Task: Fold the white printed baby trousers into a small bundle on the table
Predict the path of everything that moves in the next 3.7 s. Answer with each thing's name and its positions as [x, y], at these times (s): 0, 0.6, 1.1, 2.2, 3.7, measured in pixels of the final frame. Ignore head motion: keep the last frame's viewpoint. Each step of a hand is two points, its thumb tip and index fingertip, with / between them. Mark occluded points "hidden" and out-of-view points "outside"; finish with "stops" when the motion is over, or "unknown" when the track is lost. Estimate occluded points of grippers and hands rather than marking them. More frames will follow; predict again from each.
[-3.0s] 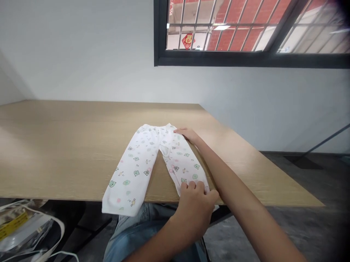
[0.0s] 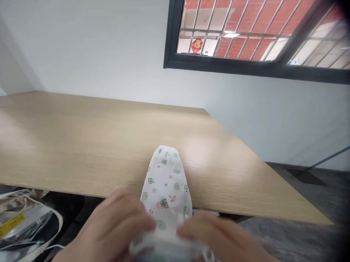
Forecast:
white printed baby trousers: [166, 195] [171, 170] [171, 172] [174, 174] [164, 177]
left hand: [147, 233]/[153, 228] [164, 141]/[167, 138] [181, 141]/[186, 138] [160, 164]/[157, 166] [155, 172]/[158, 174]
right hand: [188, 251]/[165, 236] [176, 150]/[168, 145] [150, 234]/[147, 192] [188, 165]/[187, 172] [176, 171]/[172, 174]

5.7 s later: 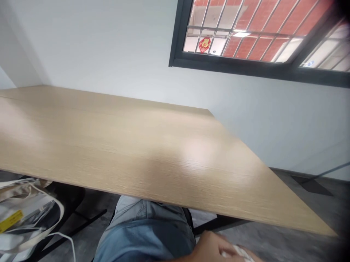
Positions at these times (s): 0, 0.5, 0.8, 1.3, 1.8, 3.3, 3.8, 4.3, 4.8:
white printed baby trousers: [241, 254] [260, 245] [268, 191] [157, 185] [166, 159] [164, 157] [164, 157] [163, 156] [139, 167]
left hand: outside [236, 224]/[243, 216] [204, 130]/[231, 117] [137, 153]/[145, 154] [156, 137]/[155, 132] [202, 188]/[197, 172] [212, 216]/[208, 199] [196, 199]/[197, 204] [113, 192]/[119, 181]

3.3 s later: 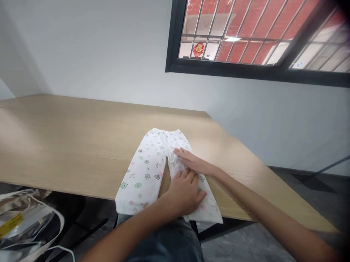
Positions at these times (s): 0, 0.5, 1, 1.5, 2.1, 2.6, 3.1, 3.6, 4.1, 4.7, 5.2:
white printed baby trousers: [165, 160] [165, 160] [165, 160] [142, 172] [174, 175] [175, 174] [175, 174] [175, 173] [173, 197] [171, 171] [171, 173]
left hand: [205, 191]/[199, 175] [217, 219]/[211, 202] [199, 202]/[201, 208] [116, 199]/[122, 187] [160, 198]/[166, 196] [181, 192]/[178, 173] [162, 218]/[180, 203] [159, 193]/[171, 200] [158, 225]/[160, 219] [161, 143]/[160, 140] [179, 155]/[184, 151]
right hand: [180, 156]/[173, 149] [181, 136]/[181, 127] [181, 130]/[181, 133] [145, 134]/[143, 135] [168, 140]/[164, 142] [161, 152]/[155, 148] [164, 151]/[161, 146] [188, 210]/[168, 191] unknown

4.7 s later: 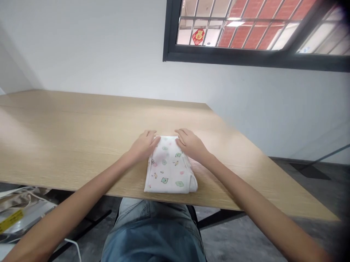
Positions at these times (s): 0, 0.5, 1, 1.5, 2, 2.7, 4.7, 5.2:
white printed baby trousers: [170, 166] [169, 168] [169, 168] [170, 188] [174, 173] [172, 172] outside [279, 226]
left hand: [159, 137]/[158, 134] [178, 148]/[184, 145] [167, 152]/[173, 146] [147, 220]/[163, 182] [159, 163]/[156, 160] [159, 163]/[159, 153] outside [233, 177]/[263, 193]
right hand: [176, 139]/[173, 135] [148, 208]/[147, 177] [176, 171]/[166, 171] [191, 224]/[175, 181] [188, 167]/[188, 165] [188, 165]/[184, 156] unknown

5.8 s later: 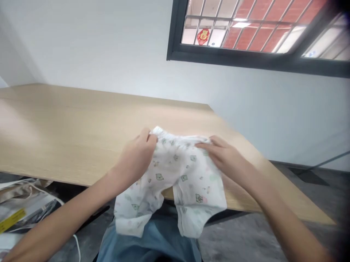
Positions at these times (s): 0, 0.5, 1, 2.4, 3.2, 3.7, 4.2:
white printed baby trousers: [172, 175] [169, 161] [169, 152] [168, 152] [168, 152] [144, 162] [176, 169]
left hand: [144, 145]/[153, 144] [153, 141]/[151, 135] [155, 133]/[154, 126] [222, 190]/[208, 170] [211, 196]/[214, 192] [120, 183]/[128, 176] [171, 182]/[172, 182]
right hand: [212, 152]/[195, 150] [187, 140]/[178, 134] [189, 135]/[180, 127] [182, 147]/[179, 140] [186, 127]/[183, 125] unknown

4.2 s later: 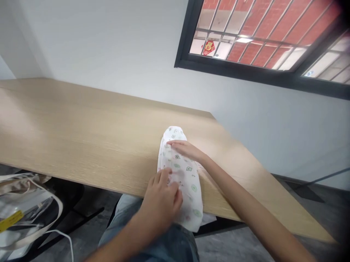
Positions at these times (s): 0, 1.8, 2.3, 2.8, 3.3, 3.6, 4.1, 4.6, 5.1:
white printed baby trousers: [180, 175] [187, 200] [176, 175] [181, 175] [181, 175] [178, 174] [185, 183] [185, 171] [176, 173]
left hand: [176, 188]/[177, 188] [169, 208]/[179, 197] [168, 140]/[169, 138] [190, 162]/[195, 160] [187, 148]/[189, 145] [159, 198]/[169, 170] [163, 178]/[162, 182] [173, 165]/[175, 153] [156, 164]/[151, 151]
right hand: [172, 145]/[166, 144] [212, 209]/[190, 196] [181, 145]/[175, 142] [151, 208]/[156, 178] [173, 209]/[162, 194] [186, 200]/[178, 174] [196, 193]/[190, 188] [191, 167]/[188, 156] [207, 182]/[199, 177]

